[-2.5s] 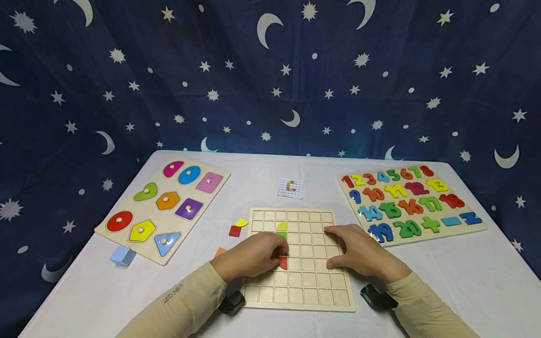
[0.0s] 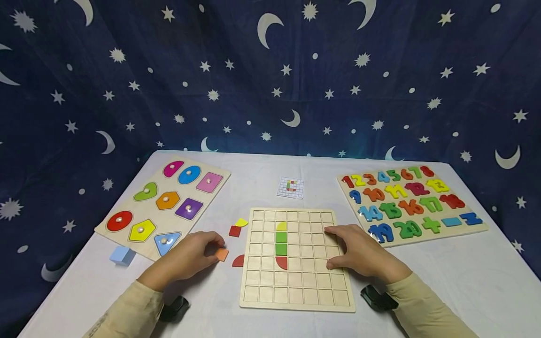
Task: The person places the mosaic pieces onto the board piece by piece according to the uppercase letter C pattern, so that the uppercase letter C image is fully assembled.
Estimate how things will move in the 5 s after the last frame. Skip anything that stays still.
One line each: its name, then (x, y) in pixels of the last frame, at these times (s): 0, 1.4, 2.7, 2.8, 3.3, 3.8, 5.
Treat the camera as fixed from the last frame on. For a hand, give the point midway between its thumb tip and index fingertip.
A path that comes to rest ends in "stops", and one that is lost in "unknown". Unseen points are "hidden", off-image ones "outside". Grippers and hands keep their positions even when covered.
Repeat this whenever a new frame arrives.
orange square mosaic tile: (222, 254) (236, 249) (290, 261) (291, 262) stops
left hand: (222, 255) (235, 251) (289, 262) (291, 262) (294, 265) (294, 265) (279, 256)

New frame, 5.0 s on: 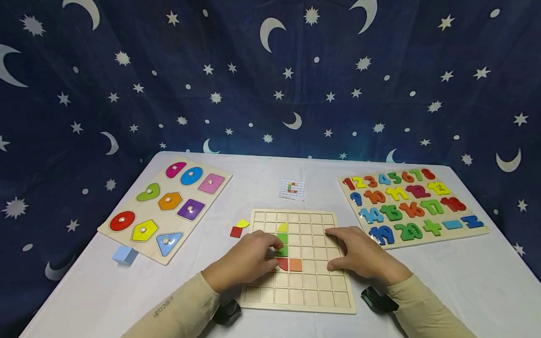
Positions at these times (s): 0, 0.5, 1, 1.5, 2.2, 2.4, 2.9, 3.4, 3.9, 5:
red quarter-circle mosaic tile: (240, 261) (240, 261) (240, 261) (240, 261) (240, 254) (242, 251) (242, 249) (238, 250) stops
left hand: (280, 257) (250, 251) (237, 256) (237, 258) (240, 254) (243, 253) (246, 253) (241, 253) (233, 256) (238, 254)

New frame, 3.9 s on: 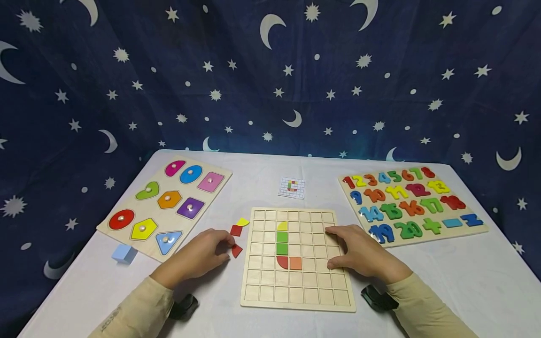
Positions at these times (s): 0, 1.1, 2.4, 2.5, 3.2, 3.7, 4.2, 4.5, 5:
red quarter-circle mosaic tile: (236, 251) (237, 251) (270, 245) (275, 246) (299, 254) (306, 260) stops
left hand: (233, 254) (238, 253) (271, 246) (275, 247) (300, 255) (306, 262) (308, 265) stops

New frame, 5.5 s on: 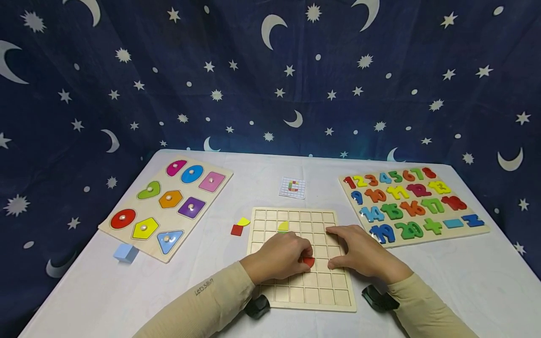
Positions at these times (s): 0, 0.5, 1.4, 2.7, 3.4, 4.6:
red square mosaic tile: (237, 230) (237, 230) hidden (236, 233) (240, 236) (269, 229)
left hand: (309, 266) (307, 260) (261, 229) (234, 234) (238, 236) (267, 229)

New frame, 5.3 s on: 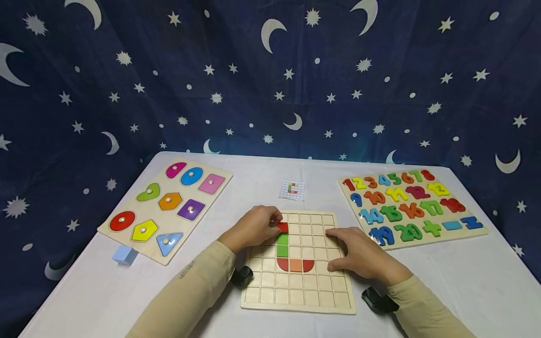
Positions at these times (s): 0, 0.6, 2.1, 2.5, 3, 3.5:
red square mosaic tile: (282, 227) (291, 228) stops
left hand: (282, 227) (291, 227) (286, 226) (270, 224) (256, 226) (248, 227)

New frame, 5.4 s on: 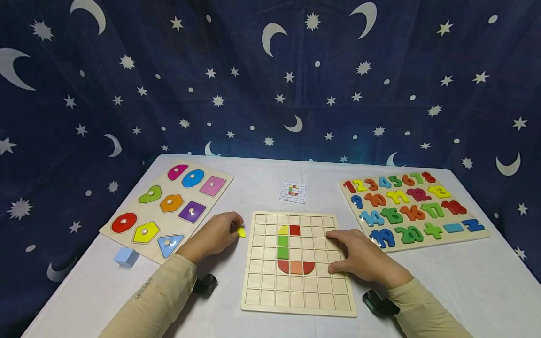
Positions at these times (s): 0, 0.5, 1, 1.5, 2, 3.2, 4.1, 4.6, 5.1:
yellow quarter-circle mosaic tile: (242, 232) (241, 232) (241, 231) (246, 229) (253, 230) (285, 229) (301, 230) (304, 230) (307, 231)
left hand: (241, 232) (240, 233) (240, 233) (245, 231) (252, 231) (285, 229) (302, 229) (306, 230) (307, 231)

